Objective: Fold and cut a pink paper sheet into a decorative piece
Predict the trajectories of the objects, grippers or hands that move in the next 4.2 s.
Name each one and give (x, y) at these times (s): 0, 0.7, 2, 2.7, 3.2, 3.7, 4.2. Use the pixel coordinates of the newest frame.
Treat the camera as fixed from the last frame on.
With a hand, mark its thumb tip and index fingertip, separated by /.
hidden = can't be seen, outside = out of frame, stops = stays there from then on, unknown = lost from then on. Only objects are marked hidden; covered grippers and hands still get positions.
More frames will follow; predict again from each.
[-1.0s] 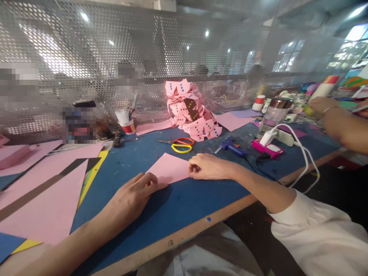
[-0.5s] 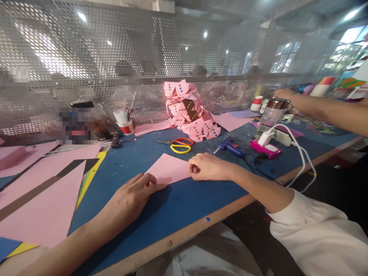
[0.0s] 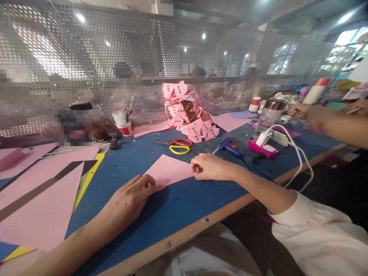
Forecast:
right hand: (199, 174)/(197, 175) (203, 173)/(201, 173) (204, 172)/(202, 172) (207, 172)/(205, 172) (205, 166)/(206, 170) (209, 170)/(206, 170) (209, 168)/(205, 170)

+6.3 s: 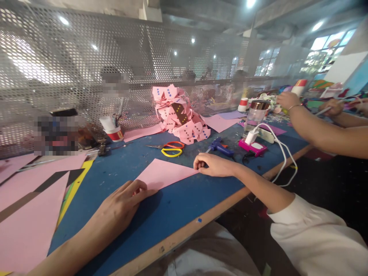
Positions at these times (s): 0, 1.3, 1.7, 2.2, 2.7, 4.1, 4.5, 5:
pink triangular paper sheet: (159, 175) (158, 175) (159, 174) (159, 174) (159, 174) (153, 178) stops
right hand: (201, 170)/(197, 170) (197, 169)/(196, 169) (198, 170)/(196, 170) (201, 168)/(196, 168) (200, 157)/(195, 159) (182, 166)/(183, 169) stops

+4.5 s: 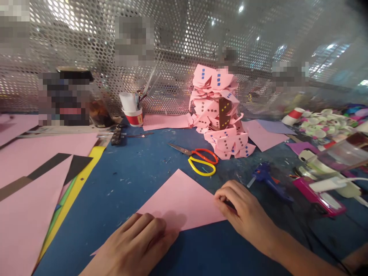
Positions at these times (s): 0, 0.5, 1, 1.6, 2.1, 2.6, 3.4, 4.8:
pink triangular paper sheet: (177, 205) (176, 205) (178, 205) (178, 199) (180, 198) (179, 196) stops
left hand: (158, 244)/(178, 232) (159, 244)/(177, 232) (159, 244)/(180, 230) (158, 224)/(175, 216) (161, 222)/(166, 224) (161, 219)/(163, 225) (165, 216)/(162, 220) (149, 221)/(149, 226)
right hand: (219, 202)/(219, 205) (219, 200)/(220, 204) (219, 203)/(219, 204) (214, 214)/(211, 210) (216, 217)/(211, 211) (182, 219)/(181, 219) stops

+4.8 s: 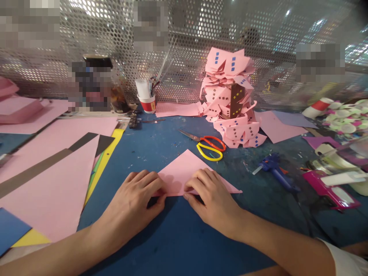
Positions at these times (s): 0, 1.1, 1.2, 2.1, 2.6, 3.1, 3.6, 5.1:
left hand: (162, 190)/(161, 195) (157, 191)/(159, 195) (157, 191)/(158, 195) (150, 192)/(154, 196) (147, 193)/(151, 196) (143, 193)/(147, 194) (143, 192)/(147, 193) (134, 194)/(140, 193)

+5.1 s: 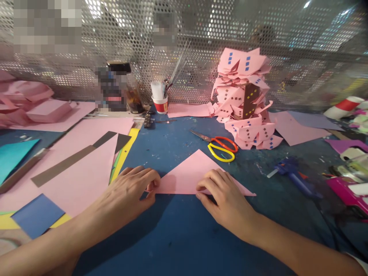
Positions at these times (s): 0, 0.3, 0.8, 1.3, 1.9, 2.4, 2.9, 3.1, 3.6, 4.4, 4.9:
left hand: (149, 189)/(155, 189) (148, 190)/(153, 189) (147, 189)/(154, 188) (146, 190)/(152, 189) (144, 189)/(151, 188) (139, 190)/(149, 186) (144, 182)/(150, 181) (161, 191)/(167, 189) (166, 193)/(172, 192) (166, 192)/(170, 192) (168, 194)/(170, 194)

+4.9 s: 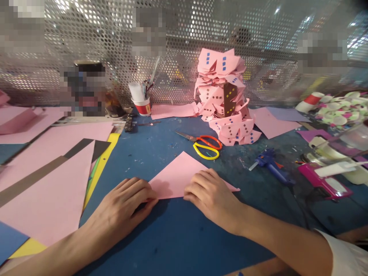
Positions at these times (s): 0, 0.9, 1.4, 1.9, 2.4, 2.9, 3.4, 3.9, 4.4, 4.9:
left hand: (153, 199)/(155, 199) (163, 195)/(163, 198) (164, 192)/(156, 198) (163, 192)/(154, 197) (163, 192)/(153, 197) (163, 192)/(153, 197) (163, 192)/(153, 198) (161, 192)/(152, 196) (159, 193)/(148, 197) (158, 193)/(148, 197)
right hand: (186, 195)/(188, 197) (186, 191)/(188, 194) (187, 190)/(193, 193) (188, 189)/(194, 193) (191, 189)/(197, 193) (194, 189)/(201, 193) (196, 189)/(203, 192) (198, 189)/(205, 192) (199, 190)/(208, 192) (200, 189)/(208, 192)

